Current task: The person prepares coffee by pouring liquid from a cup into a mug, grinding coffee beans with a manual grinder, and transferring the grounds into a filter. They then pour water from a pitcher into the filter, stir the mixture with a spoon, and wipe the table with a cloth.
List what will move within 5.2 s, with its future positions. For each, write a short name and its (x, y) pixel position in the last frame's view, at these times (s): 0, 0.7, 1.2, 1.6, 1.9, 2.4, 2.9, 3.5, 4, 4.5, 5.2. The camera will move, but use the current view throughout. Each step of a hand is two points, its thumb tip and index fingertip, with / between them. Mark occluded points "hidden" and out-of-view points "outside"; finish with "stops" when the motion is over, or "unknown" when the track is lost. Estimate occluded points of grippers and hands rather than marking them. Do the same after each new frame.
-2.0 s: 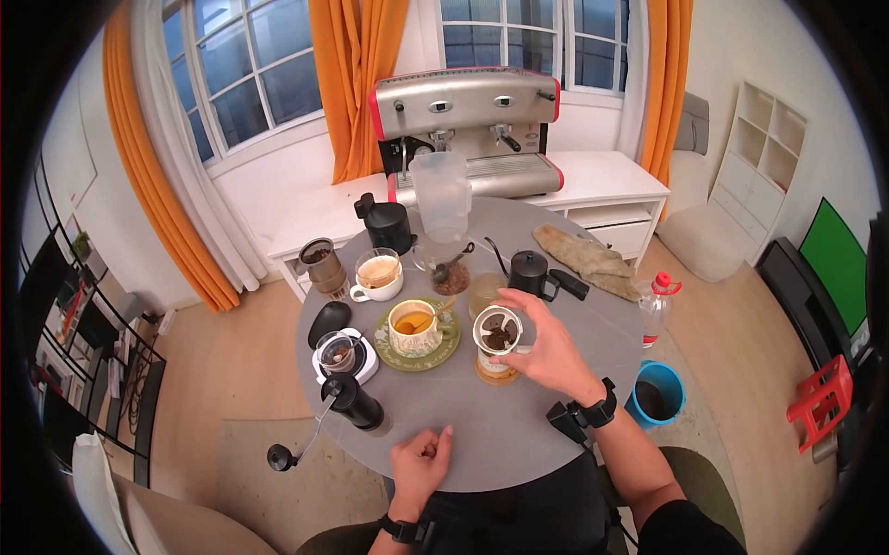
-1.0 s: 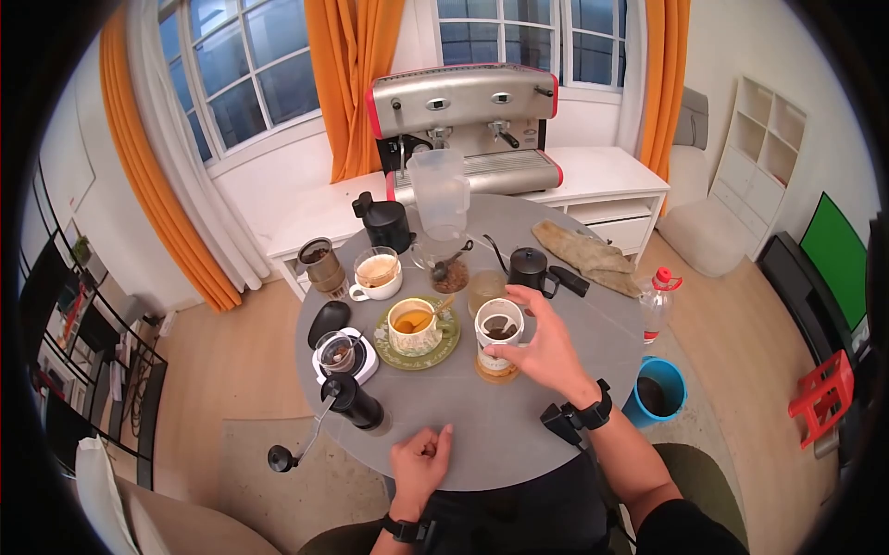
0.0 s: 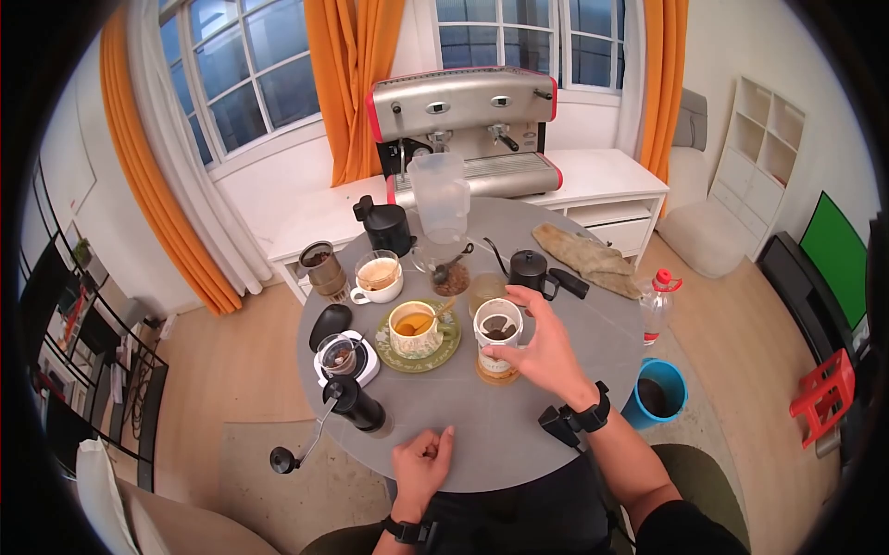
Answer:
right hand: (487, 353)/(510, 290) (497, 355)/(503, 294) (500, 348)/(499, 293) (504, 347)/(498, 295) (494, 349)/(513, 285) stops

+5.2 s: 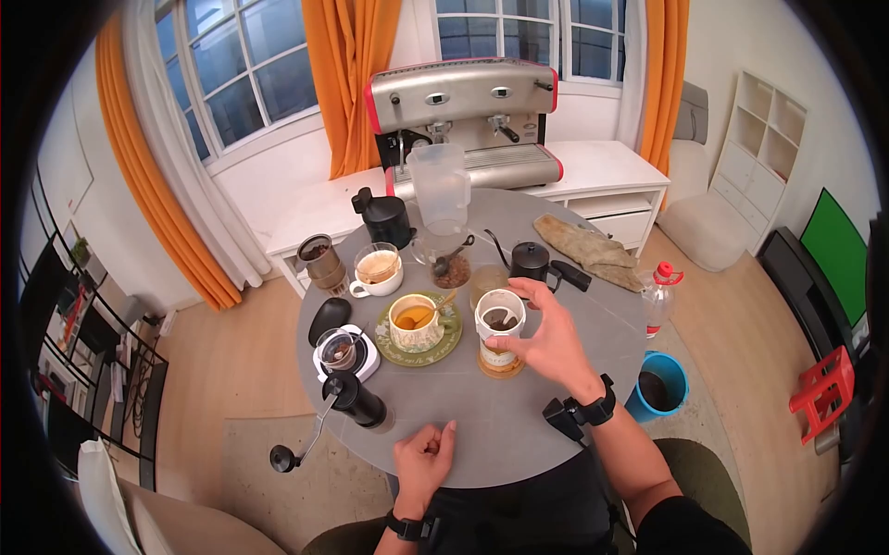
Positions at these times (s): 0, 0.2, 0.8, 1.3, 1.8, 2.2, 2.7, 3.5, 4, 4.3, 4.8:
right hand: (491, 342)/(513, 283) (493, 351)/(513, 290) (573, 367)/(574, 359) (572, 366)/(570, 371) (574, 372)/(592, 391) (577, 386)/(597, 392) (575, 387)/(596, 393) (497, 350)/(491, 286) (500, 347)/(498, 286) (504, 346)/(500, 281) (499, 343)/(504, 277)

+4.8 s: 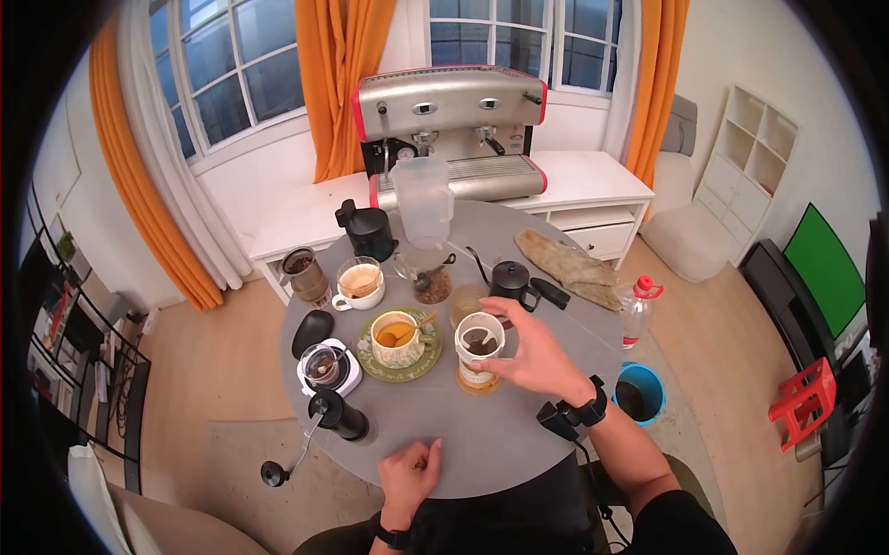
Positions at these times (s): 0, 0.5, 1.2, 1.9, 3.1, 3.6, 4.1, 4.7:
white tea strainer with dark leaves: (479, 337) (476, 267) (471, 285) stops
small white pitcher cup with side handle: (478, 369) (478, 369) (478, 369) (476, 365) (481, 367) (459, 349) (412, 302) (411, 286)
left hand: (437, 444)/(425, 464) (437, 444)/(425, 462) (437, 443)/(423, 464) (439, 443)/(425, 463) (440, 442)/(425, 463) (456, 440)/(449, 431) (467, 417)/(437, 353) (450, 407)/(432, 343)
right hand: (478, 367)/(483, 303) (466, 286)/(486, 243) (487, 299)/(496, 277) (496, 364)/(498, 386) (498, 379)/(491, 397) (479, 364)/(472, 382) (424, 318)/(432, 337) (420, 302)/(432, 309)

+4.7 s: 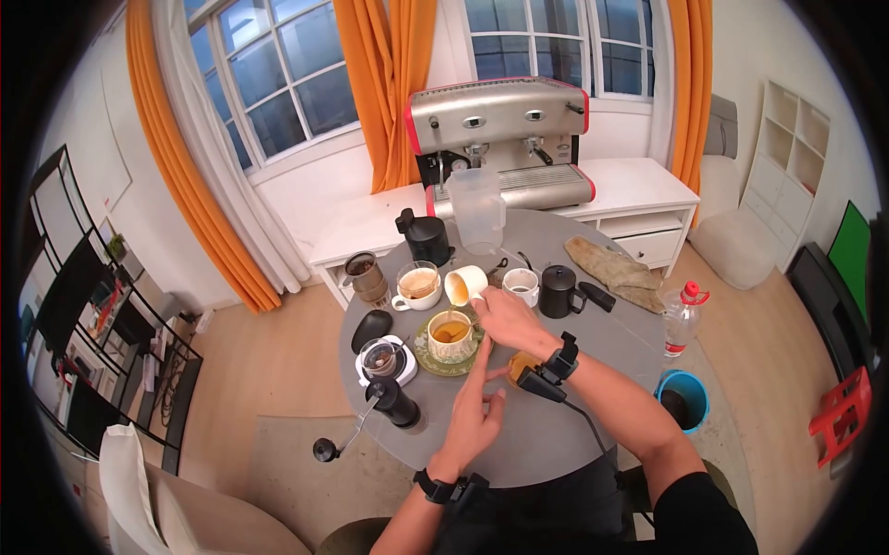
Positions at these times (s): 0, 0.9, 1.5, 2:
small white pitcher cup with side handle: (465, 286) (447, 263) (438, 310) (524, 296)
left hand: (496, 395)/(483, 335) (489, 391)/(478, 333) (487, 407)/(481, 363) (497, 428)/(499, 411)
right hand: (473, 300)/(485, 308) (463, 290)/(477, 290) (474, 336)/(468, 314) (544, 323)/(545, 323)

